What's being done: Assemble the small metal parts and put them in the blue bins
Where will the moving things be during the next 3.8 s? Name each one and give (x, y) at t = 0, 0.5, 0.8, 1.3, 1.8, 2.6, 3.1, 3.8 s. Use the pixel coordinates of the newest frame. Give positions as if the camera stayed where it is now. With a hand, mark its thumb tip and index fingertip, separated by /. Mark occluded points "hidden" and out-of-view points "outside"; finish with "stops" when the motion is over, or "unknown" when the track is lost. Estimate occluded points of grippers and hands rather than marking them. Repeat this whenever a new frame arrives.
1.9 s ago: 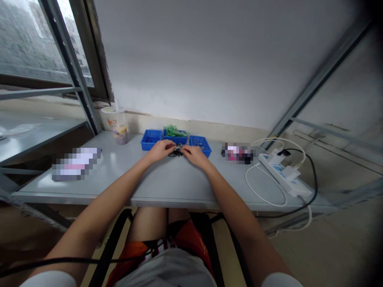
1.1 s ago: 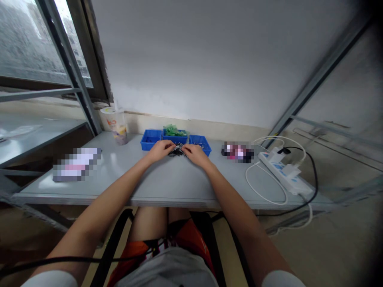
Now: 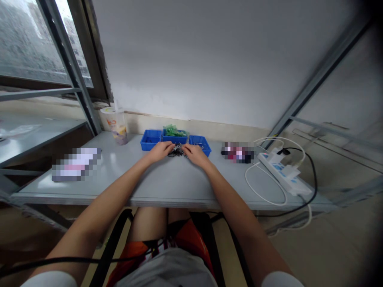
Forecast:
small metal part: (178, 147) (180, 148) (180, 148) (197, 145) hidden hidden hidden hidden
left hand: (175, 145)/(171, 152) (175, 149)/(175, 149) (175, 148)/(174, 150) (170, 154)/(170, 154) (167, 156)/(168, 157) (168, 152)/(168, 153) (174, 151)/(174, 152) (178, 152)/(178, 155)
right hand: (182, 148)/(182, 153) (183, 149)/(182, 150) (183, 149)/(181, 151) (197, 143)/(196, 143) (183, 151)/(180, 151) stops

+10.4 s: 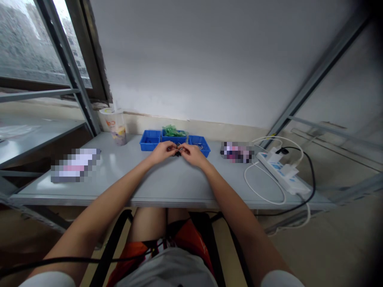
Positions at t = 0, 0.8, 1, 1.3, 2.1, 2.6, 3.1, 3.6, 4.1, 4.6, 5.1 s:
left hand: (177, 151)/(177, 150) (174, 149)/(176, 149) (176, 148)/(178, 148) (162, 139)/(164, 137) (166, 157)/(167, 159) (172, 156)/(173, 158) (174, 152)/(174, 153) (179, 151)/(178, 156) (177, 153)/(177, 155) (177, 152)/(178, 152) (177, 151)/(177, 151)
right hand: (181, 152)/(178, 151) (182, 150)/(181, 152) (181, 151)/(180, 152) (183, 151)/(182, 152) (182, 161)/(181, 158) (180, 156)/(177, 156) (180, 155)/(179, 156) (179, 152)/(179, 153) stops

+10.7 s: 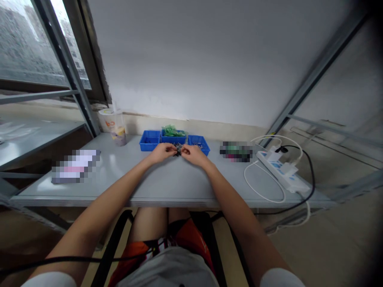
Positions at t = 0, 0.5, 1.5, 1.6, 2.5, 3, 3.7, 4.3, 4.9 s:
left hand: (176, 152)/(177, 152) (178, 153)/(180, 152) (164, 155)/(167, 155) (163, 154)/(166, 154) (177, 147)/(176, 147) (176, 146)/(175, 145) (176, 147)/(177, 148) stops

